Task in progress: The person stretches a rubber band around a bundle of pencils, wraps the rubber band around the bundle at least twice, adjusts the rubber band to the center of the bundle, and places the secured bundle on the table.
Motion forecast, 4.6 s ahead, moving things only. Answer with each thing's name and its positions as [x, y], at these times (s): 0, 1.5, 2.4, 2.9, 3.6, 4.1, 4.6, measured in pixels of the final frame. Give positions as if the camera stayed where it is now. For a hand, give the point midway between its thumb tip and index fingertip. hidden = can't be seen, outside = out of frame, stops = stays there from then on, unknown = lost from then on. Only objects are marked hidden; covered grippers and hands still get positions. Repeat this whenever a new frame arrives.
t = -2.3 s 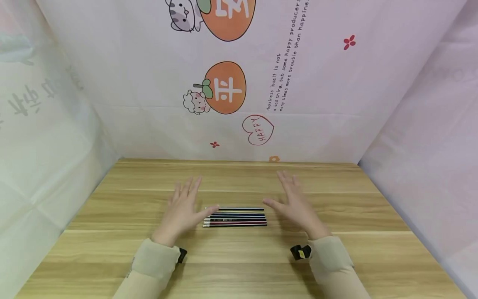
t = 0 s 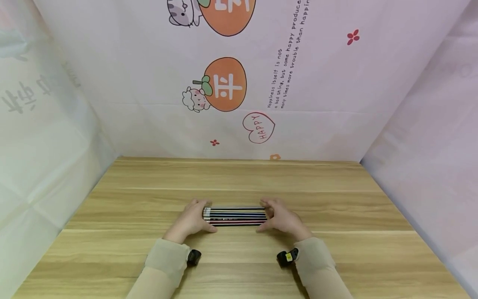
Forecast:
bundle of striped pencils: [235, 217] [237, 218] [235, 210] [236, 208] [238, 207] stops
left hand: [220, 216] [216, 226] [220, 219] [230, 206] [234, 204] [231, 201] [230, 202]
right hand: [262, 214] [265, 223] [262, 207] [264, 205] [263, 202] [267, 196] [268, 195]

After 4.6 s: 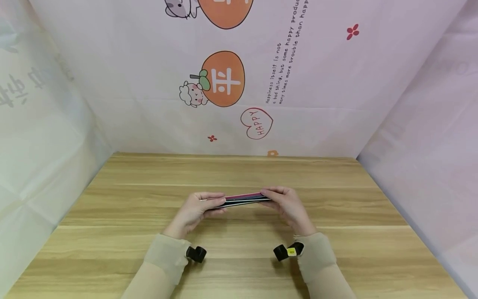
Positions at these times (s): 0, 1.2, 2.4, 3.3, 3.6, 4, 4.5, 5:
yellow rubber band: hidden [289, 216] [284, 212] [279, 194] [279, 193] [275, 194] [269, 197] [265, 201]
right hand: [266, 192] [293, 199] [289, 200] [286, 185] [287, 185] [278, 183] [269, 182] [264, 187]

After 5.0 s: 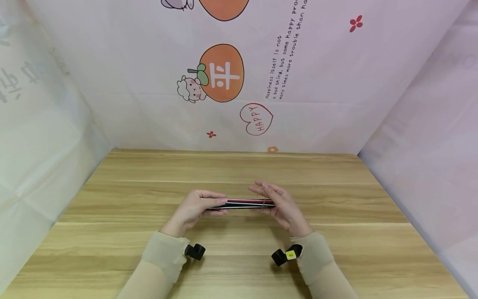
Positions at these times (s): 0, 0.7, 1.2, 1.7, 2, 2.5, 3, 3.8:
bundle of striped pencils: [239, 203] [240, 207] [242, 209] [241, 208] [243, 212] [248, 207] [242, 190] [237, 193]
yellow rubber band: [264, 199] [263, 201] [266, 203] [265, 205] [265, 208] [270, 205] [260, 179] [259, 186]
right hand: [264, 184] [263, 185] [262, 187] [261, 186] [261, 188] [262, 187] [276, 181] [269, 180]

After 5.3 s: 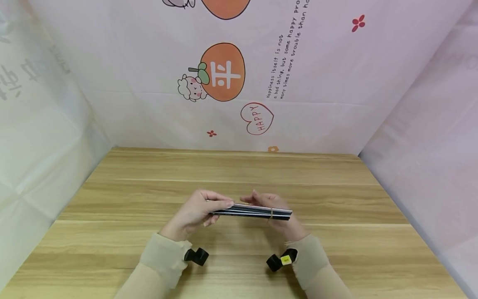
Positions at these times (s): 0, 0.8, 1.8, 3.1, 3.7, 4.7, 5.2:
bundle of striped pencils: [249, 211] [244, 188] [236, 191] [236, 194] [238, 200] [240, 197] [242, 196]
yellow rubber band: [271, 213] [261, 181] [256, 187] [254, 193] [252, 199] [256, 194] [259, 194]
left hand: [238, 205] [233, 190] [226, 188] [225, 191] [227, 194] [229, 192] [231, 193]
right hand: [251, 196] [271, 178] [264, 184] [260, 192] [253, 201] [257, 196] [261, 196]

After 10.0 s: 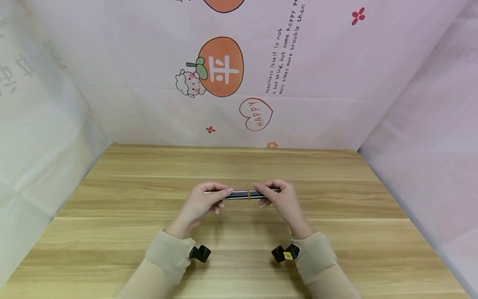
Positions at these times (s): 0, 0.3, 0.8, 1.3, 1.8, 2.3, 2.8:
bundle of striped pencils: [242, 195] [241, 196] [238, 191] [238, 197] [237, 202] [236, 206] [236, 206]
yellow rubber band: [249, 195] [248, 196] [243, 191] [242, 197] [242, 202] [241, 206] [241, 206]
left hand: [235, 191] [235, 192] [222, 192] [220, 197] [219, 203] stops
right hand: [260, 188] [260, 190] [267, 190] [267, 194] [267, 199] [265, 205] [265, 204]

